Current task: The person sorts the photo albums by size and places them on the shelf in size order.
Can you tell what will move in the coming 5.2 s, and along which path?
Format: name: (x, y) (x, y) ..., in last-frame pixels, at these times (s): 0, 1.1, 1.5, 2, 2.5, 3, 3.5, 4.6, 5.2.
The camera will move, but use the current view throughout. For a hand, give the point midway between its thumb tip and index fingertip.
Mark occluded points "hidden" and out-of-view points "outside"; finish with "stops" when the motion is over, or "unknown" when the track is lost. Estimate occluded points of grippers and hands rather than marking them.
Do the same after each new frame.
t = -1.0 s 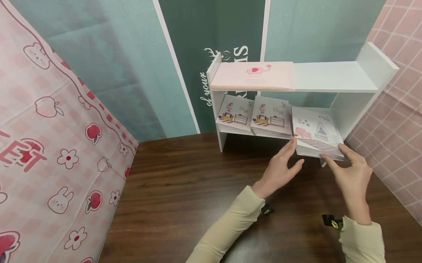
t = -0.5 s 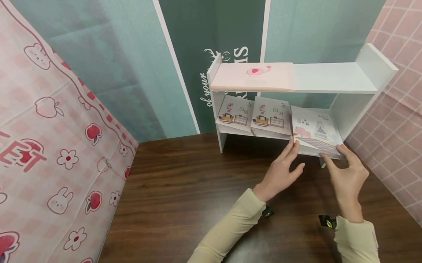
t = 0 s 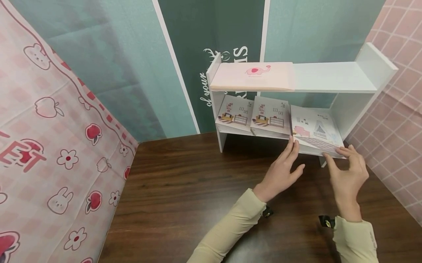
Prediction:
stack of white photo albums with pink and grey illustrated cover: (316, 130) (315, 128) (314, 126) (314, 124) (313, 122) (313, 120) stops
left hand: (308, 154) (306, 151) (305, 149) (305, 147) (305, 145) unknown
right hand: (340, 152) (340, 151) (339, 150) (337, 149) (334, 149) (332, 148) (332, 146) (329, 143) (319, 144)

